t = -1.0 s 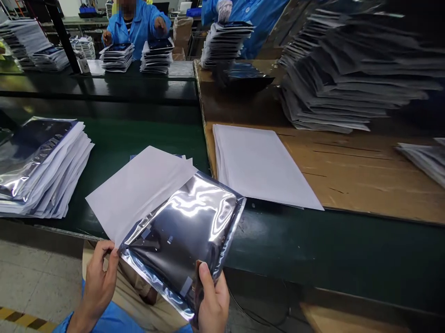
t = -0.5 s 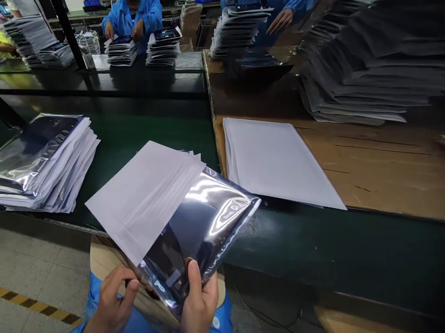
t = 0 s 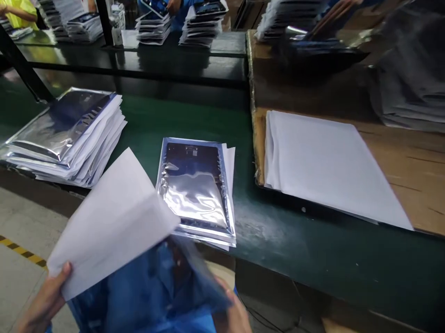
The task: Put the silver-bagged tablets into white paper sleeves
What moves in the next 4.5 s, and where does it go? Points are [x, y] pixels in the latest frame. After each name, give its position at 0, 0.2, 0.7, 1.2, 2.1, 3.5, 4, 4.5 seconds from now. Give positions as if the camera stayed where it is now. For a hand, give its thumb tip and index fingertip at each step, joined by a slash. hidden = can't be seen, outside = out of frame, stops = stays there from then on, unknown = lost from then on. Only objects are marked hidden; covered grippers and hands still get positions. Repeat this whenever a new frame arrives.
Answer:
silver-bagged tablet: [146, 287] [122, 328] [131, 318] outside [139, 332] hidden hidden hidden
white paper sleeve: [113, 225] [114, 253] [128, 257] [135, 290] [128, 287] [126, 296] [180, 263] [277, 204]
left hand: [76, 258]/[79, 246] [78, 270]/[81, 260] [93, 265]/[99, 263] [97, 302]/[102, 308] [89, 268]/[93, 267] [92, 307]/[93, 297] unknown
right hand: [221, 288]/[200, 275] [192, 266]/[177, 260] [173, 268]/[172, 264] [178, 307]/[179, 304] [163, 320]/[166, 296] [172, 303]/[170, 292] unknown

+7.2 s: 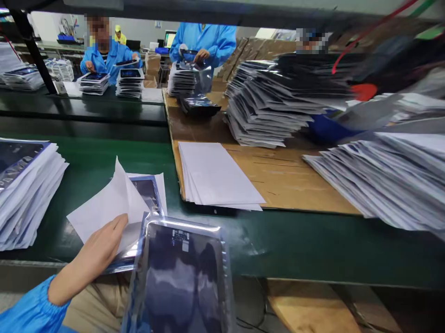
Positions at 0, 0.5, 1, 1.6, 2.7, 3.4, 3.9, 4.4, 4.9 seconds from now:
silver-bagged tablet: hidden hidden [171, 266] [156, 265] outside outside outside outside outside
white paper sleeve: [111, 211] [120, 211] [111, 222] [103, 224] [30, 332] outside outside outside outside
left hand: [118, 236]/[134, 221] [108, 246]/[129, 220] [86, 278]/[85, 277] [90, 295]/[92, 296] outside outside outside outside outside

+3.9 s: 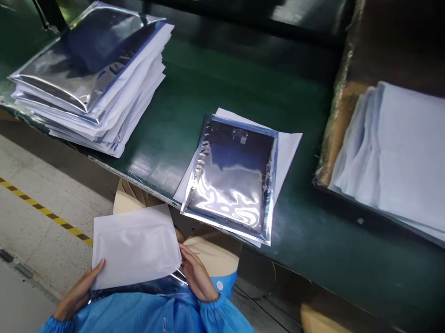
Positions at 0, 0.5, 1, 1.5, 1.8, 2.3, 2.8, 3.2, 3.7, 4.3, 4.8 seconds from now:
silver-bagged tablet: [143, 286] [146, 269] [145, 263] [137, 263] [132, 260] [137, 267] [151, 271] hidden hidden hidden hidden
white paper sleeve: [136, 246] [131, 235] [129, 232] [133, 232] [133, 230] [138, 236] [136, 238] [130, 241] [136, 242] [125, 229] [126, 230]
left hand: [104, 259]/[109, 260] [111, 248]/[110, 245] [110, 244]/[111, 242] [108, 239]/[110, 236] [107, 233]/[108, 227] [107, 223]/[111, 221] [104, 211]/[111, 211] [98, 229]/[103, 228] [106, 239]/[111, 238] [98, 232]/[103, 231] [105, 233]/[106, 229]
right hand: [178, 252]/[171, 244] [163, 234]/[163, 231] [167, 224]/[168, 220] [183, 254]/[180, 235] [171, 243]/[169, 236] [168, 259]/[165, 255] unknown

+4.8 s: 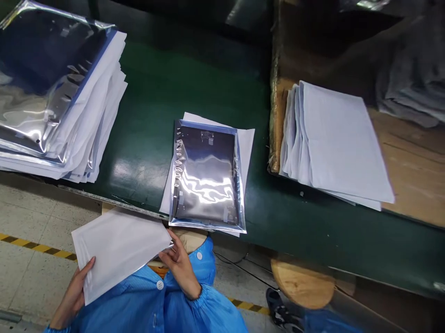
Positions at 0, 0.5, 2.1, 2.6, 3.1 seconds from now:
white paper sleeve: [120, 252] [117, 247] [121, 251] [56, 302] outside
right hand: [160, 252]/[167, 231] [171, 231]/[169, 229] [170, 238]/[172, 240] [129, 322]/[108, 274] outside

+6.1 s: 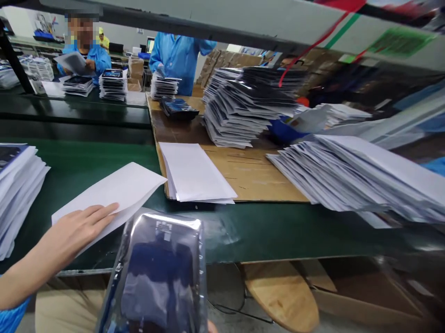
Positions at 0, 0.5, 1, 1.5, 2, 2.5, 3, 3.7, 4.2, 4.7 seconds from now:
silver-bagged tablet: hidden hidden [143, 269] [134, 263] [131, 262] [133, 263] [110, 307] outside outside hidden
white paper sleeve: [111, 199] [102, 215] [93, 218] [87, 221] [84, 225] [85, 232] [35, 290] [64, 327] outside outside
left hand: [84, 224]/[118, 213] [100, 240]/[113, 222] [68, 274]/[66, 280] [68, 290]/[70, 291] [56, 301]/[61, 301] [72, 313]/[76, 315] outside/[32, 332] outside outside outside

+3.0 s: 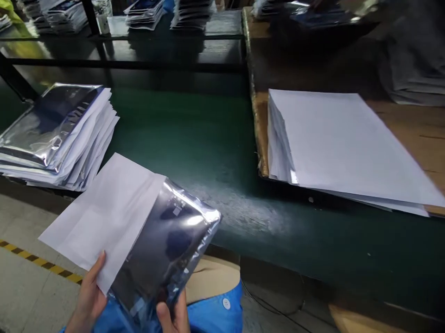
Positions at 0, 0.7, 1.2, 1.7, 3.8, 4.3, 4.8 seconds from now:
silver-bagged tablet: [163, 252] [135, 303] outside hidden hidden hidden hidden
white paper sleeve: [104, 217] [123, 248] [140, 281] [138, 297] hidden hidden hidden
stack of bagged tablets and sleeves: [57, 134] [57, 134] [57, 134] [57, 134] [57, 134] [47, 138] [35, 142]
left hand: [103, 256]/[104, 244] [101, 263]/[103, 257] [101, 291]/[111, 286] [101, 323]/[111, 302] unknown
right hand: [168, 297]/[176, 272] [173, 254]/[172, 251] [188, 306]/[192, 302] [187, 313]/[189, 319] [160, 177]/[163, 163] unknown

